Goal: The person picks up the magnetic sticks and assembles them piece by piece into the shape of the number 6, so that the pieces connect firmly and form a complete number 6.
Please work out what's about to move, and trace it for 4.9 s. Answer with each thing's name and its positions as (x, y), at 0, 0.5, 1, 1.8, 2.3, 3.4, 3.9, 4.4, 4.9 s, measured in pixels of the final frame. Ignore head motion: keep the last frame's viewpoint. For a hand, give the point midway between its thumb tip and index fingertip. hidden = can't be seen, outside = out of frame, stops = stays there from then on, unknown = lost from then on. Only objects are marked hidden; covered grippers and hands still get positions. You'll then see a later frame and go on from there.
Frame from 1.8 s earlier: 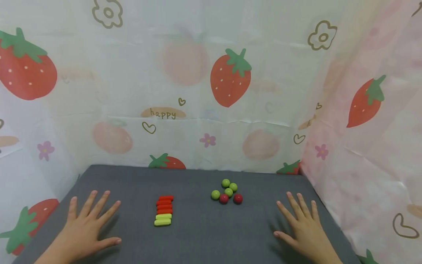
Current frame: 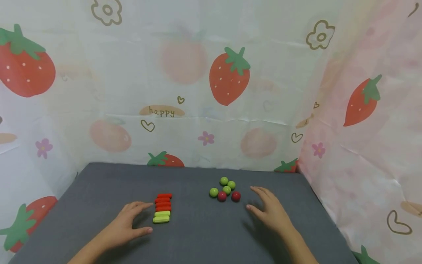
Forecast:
yellow-green magnetic stick: (162, 219) (162, 219) (162, 219) (162, 220) (160, 219) (188, 205) (197, 205) (202, 207) (206, 209)
red magnetic ball: (236, 197) (236, 197) (236, 197) (235, 196) (235, 196) (234, 195) (227, 202) (221, 206) (218, 209)
left hand: (156, 210) (160, 214) (161, 216) (161, 216) (160, 215) (185, 201) (194, 200) (199, 202) (203, 205)
right hand: (243, 192) (238, 189) (236, 190) (233, 190) (232, 191) (230, 190) (223, 196) (218, 200) (215, 203)

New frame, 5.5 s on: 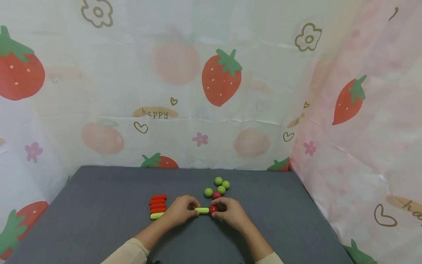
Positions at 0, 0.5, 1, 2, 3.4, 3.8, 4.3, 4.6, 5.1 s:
green magnetic ball: (208, 192) (208, 192) (208, 192) (208, 192) (191, 194) (187, 204) (189, 208) stops
left hand: (198, 205) (201, 206) (202, 204) (206, 186) (192, 191) (189, 201) (190, 204) stops

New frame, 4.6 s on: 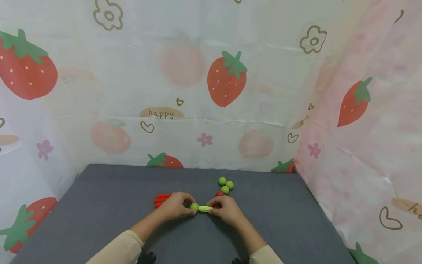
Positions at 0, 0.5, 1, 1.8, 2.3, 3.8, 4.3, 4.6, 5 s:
yellow-green magnetic stick: hidden hidden hidden (163, 213) (163, 214) (185, 217) (187, 217) (190, 216) (192, 216)
left hand: (195, 204) (195, 203) (183, 198) (162, 208) (161, 212) (182, 215) (185, 215) (187, 215) (190, 216)

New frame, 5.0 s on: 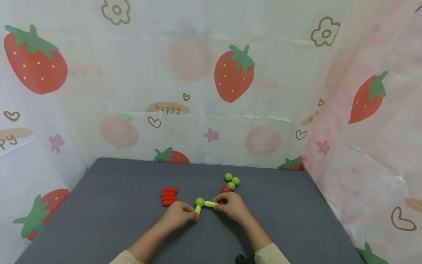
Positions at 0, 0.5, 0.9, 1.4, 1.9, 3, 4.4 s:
red magnetic ball: (226, 191) (226, 191) (226, 191) (224, 191) (223, 193) (215, 203) (201, 226)
right hand: (210, 199) (211, 198) (220, 188) (221, 185) (219, 189) (210, 197) (199, 219)

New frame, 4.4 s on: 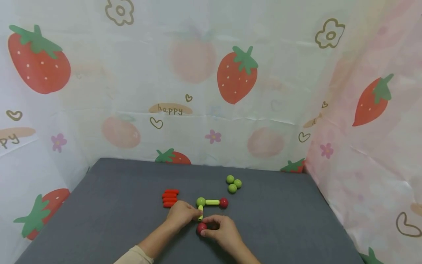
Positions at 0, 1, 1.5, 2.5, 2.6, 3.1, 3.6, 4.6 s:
left hand: (199, 209) (199, 209) (198, 210) (182, 203) (179, 201) (172, 198) (171, 201) (171, 203)

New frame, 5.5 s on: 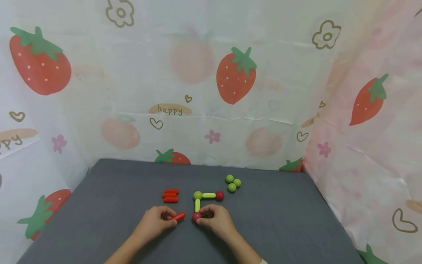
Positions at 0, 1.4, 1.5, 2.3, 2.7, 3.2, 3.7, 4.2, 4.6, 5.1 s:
red magnetic stick: (179, 217) (191, 222) (191, 223) (194, 224) stops
left hand: (177, 214) (187, 222) (188, 222) (193, 223) (194, 223) (194, 221) stops
right hand: (197, 211) (196, 210) (197, 209) (196, 209) (195, 208) (196, 208) (214, 189) (227, 181) (228, 183) (226, 185)

